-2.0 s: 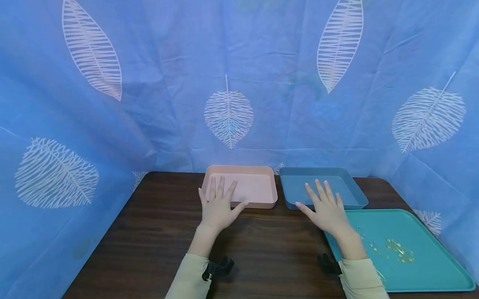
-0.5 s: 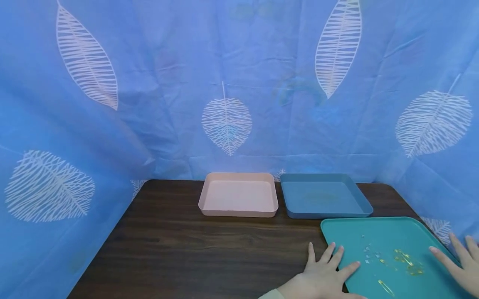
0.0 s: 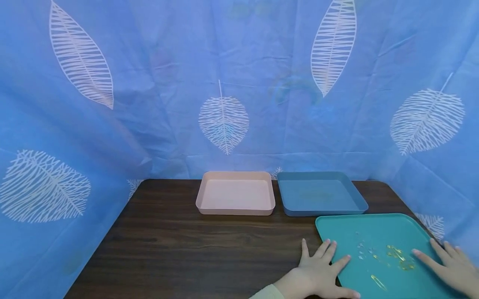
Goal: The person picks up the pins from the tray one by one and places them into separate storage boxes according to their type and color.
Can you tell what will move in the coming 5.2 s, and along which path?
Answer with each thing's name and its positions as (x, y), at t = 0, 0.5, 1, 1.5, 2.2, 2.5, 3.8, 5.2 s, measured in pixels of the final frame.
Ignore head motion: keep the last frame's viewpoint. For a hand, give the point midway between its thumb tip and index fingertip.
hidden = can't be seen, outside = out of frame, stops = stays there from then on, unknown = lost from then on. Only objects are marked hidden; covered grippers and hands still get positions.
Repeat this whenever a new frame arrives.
teal tray: (376, 254) (368, 254) (347, 257) (322, 256) (291, 254) (279, 254) (270, 254) (271, 254)

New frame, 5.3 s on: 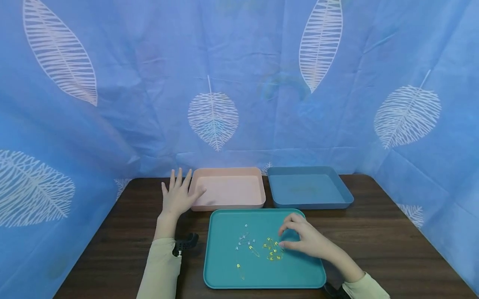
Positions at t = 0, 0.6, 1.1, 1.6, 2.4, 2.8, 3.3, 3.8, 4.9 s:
gold safety pin: hidden (279, 245) (280, 245) (282, 246) (283, 242) (284, 236) (275, 226) (264, 213) (249, 192)
right hand: (284, 241) (288, 249) (288, 250) (293, 248) (294, 242) (294, 235) (284, 223) (274, 211) (260, 194)

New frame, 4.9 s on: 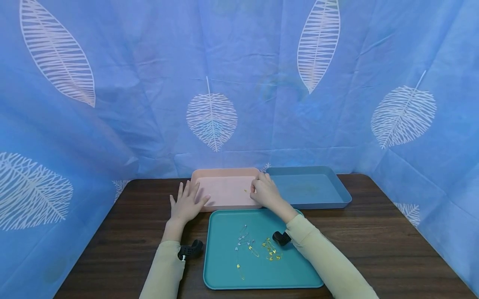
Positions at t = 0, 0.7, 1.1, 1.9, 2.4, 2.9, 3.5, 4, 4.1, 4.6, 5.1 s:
gold safety pin: hidden hidden hidden hidden hidden (267, 245) (268, 245) (269, 242) (269, 242) (267, 241) (259, 216)
right hand: (259, 194) (257, 189) (260, 191) (273, 201) (277, 220) (276, 243) (277, 245) (280, 245) (280, 245) (277, 239) (269, 215)

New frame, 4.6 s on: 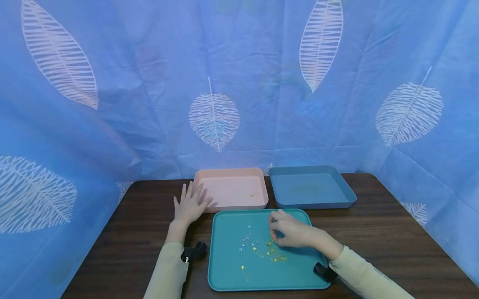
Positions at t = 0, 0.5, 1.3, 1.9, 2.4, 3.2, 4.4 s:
gold safety pin: (271, 242) (263, 216) (258, 196) (250, 193) (245, 192) (248, 201) (248, 201)
right hand: (281, 240) (273, 215) (266, 194) (261, 192) (256, 191) (256, 192) (274, 214)

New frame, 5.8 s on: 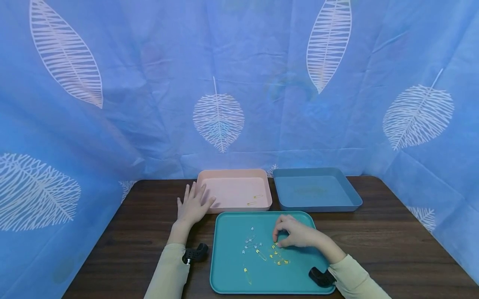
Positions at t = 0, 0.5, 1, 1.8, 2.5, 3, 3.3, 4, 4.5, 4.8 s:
gold safety pin: (275, 247) (275, 247) (277, 245) (275, 231) (265, 217) (256, 206) (251, 202) stops
right hand: (281, 244) (283, 246) (285, 242) (281, 227) (271, 214) (262, 203) (257, 199) (253, 194) stops

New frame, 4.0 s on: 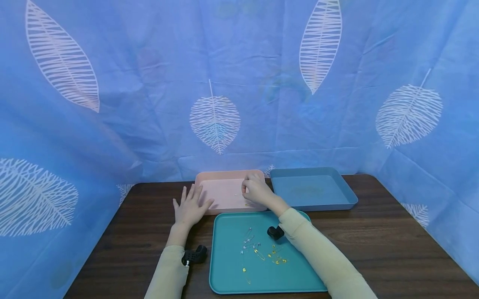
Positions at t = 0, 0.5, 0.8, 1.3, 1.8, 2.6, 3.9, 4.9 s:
right hand: (250, 194) (251, 194) (250, 195) (252, 195) (256, 197) (268, 207) (279, 242) (284, 248)

